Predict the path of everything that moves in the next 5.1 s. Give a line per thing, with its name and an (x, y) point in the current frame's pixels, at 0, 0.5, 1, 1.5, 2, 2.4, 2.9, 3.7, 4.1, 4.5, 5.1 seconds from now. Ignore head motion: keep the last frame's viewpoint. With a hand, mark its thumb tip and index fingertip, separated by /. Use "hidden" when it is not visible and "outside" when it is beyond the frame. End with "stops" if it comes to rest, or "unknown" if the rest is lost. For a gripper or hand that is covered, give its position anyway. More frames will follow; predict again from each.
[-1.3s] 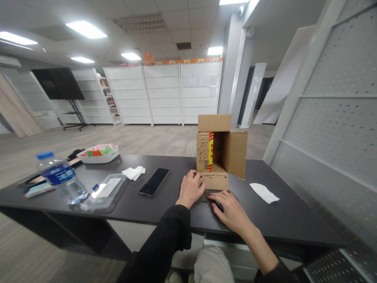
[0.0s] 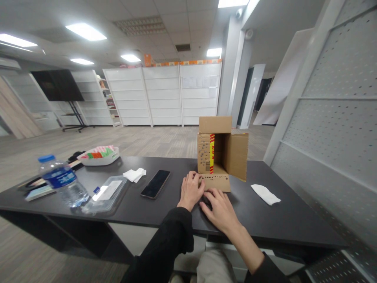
left hand: (202, 181)/(202, 178) (198, 178)/(199, 176) (195, 178)/(197, 176) (195, 178)/(197, 176) (195, 179)/(198, 176) (196, 178)/(198, 176) (198, 180)/(200, 177) stops
right hand: (203, 203)/(202, 197) (201, 204)/(199, 198) (204, 203)/(200, 196) (206, 203)/(200, 195) (205, 203)/(200, 197) (205, 197)/(200, 195) (212, 177)/(209, 176) (207, 177)/(205, 177) (208, 179)/(206, 179) (209, 199)/(205, 194) (207, 204)/(203, 198)

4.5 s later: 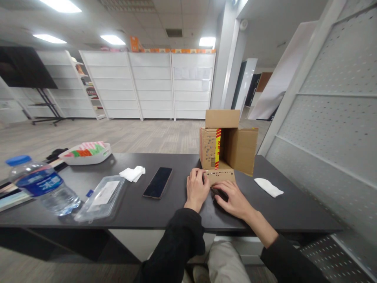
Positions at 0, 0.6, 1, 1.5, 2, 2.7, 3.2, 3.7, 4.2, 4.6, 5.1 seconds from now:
right hand: (218, 196)/(213, 191) (216, 201)/(211, 195) (215, 196)/(211, 195) (221, 178)/(216, 176) (221, 174)/(215, 171) (215, 174)/(213, 174) (215, 193)/(213, 187) (215, 200)/(212, 189) (214, 198)/(210, 191) (219, 185)/(214, 187) (222, 171)/(217, 171)

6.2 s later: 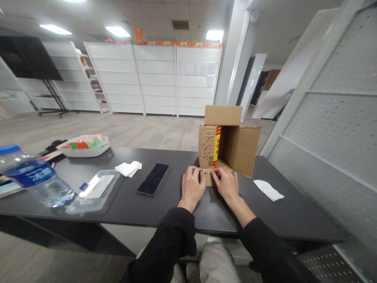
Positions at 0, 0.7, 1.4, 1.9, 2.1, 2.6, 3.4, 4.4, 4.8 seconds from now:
right hand: (214, 171)/(215, 175) (213, 190)/(211, 186) (211, 201)/(209, 191) (212, 201)/(208, 191) (212, 200)/(208, 191) (216, 187)/(212, 189) (221, 170)/(217, 171) (217, 175)/(214, 175) (218, 181)/(215, 180)

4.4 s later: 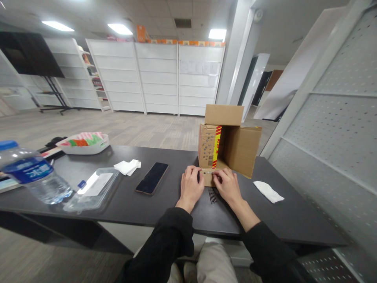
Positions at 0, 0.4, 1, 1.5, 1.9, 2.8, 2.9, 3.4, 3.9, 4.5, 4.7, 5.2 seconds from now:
left hand: (200, 175)/(202, 171) (200, 175)/(202, 172) (200, 175)/(202, 171) (200, 175)/(202, 171) (200, 175)/(202, 171) (200, 175)/(202, 171) (200, 175)/(202, 171) (200, 175)/(201, 171) (201, 178)/(203, 174) (195, 180)/(197, 178) (188, 179)/(189, 178) (186, 179)/(188, 177)
right hand: (216, 175)/(214, 175) (217, 181)/(214, 181) (215, 203)/(208, 191) (214, 197)/(208, 193) (217, 179)/(214, 181) (218, 172)/(215, 171) (218, 172)/(215, 171) (216, 174)/(214, 174) (218, 175)/(214, 174) (218, 178)/(214, 175) stops

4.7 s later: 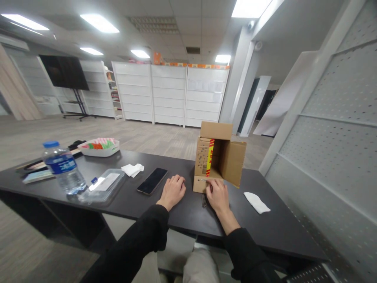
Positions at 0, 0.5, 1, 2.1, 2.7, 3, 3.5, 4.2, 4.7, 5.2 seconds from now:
left hand: (183, 184)/(184, 183) (181, 184)/(184, 183) (181, 185)/(184, 184) (182, 185)/(184, 183) (183, 185)/(184, 183) (184, 186)/(185, 184) (185, 186)/(188, 185) (191, 201)/(196, 199) (193, 222)/(200, 220) (175, 177)/(178, 174)
right hand: (210, 186)/(207, 182) (210, 186)/(206, 183) (208, 186)/(205, 185) (209, 187)/(206, 187) (208, 187)/(206, 187) (208, 191)/(204, 189) (206, 202)/(203, 198) stops

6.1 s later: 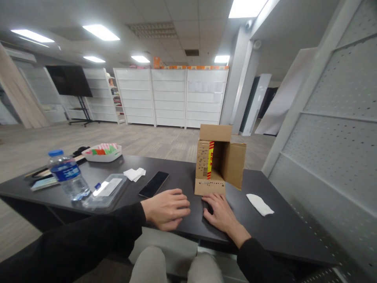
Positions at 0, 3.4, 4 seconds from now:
small black screw: hidden (214, 192) (218, 184)
left hand: (181, 220)/(188, 216) (176, 242)/(173, 246) (183, 171)/(181, 177)
right hand: (207, 208)/(201, 200) (216, 193)/(211, 196) (219, 187)/(214, 186)

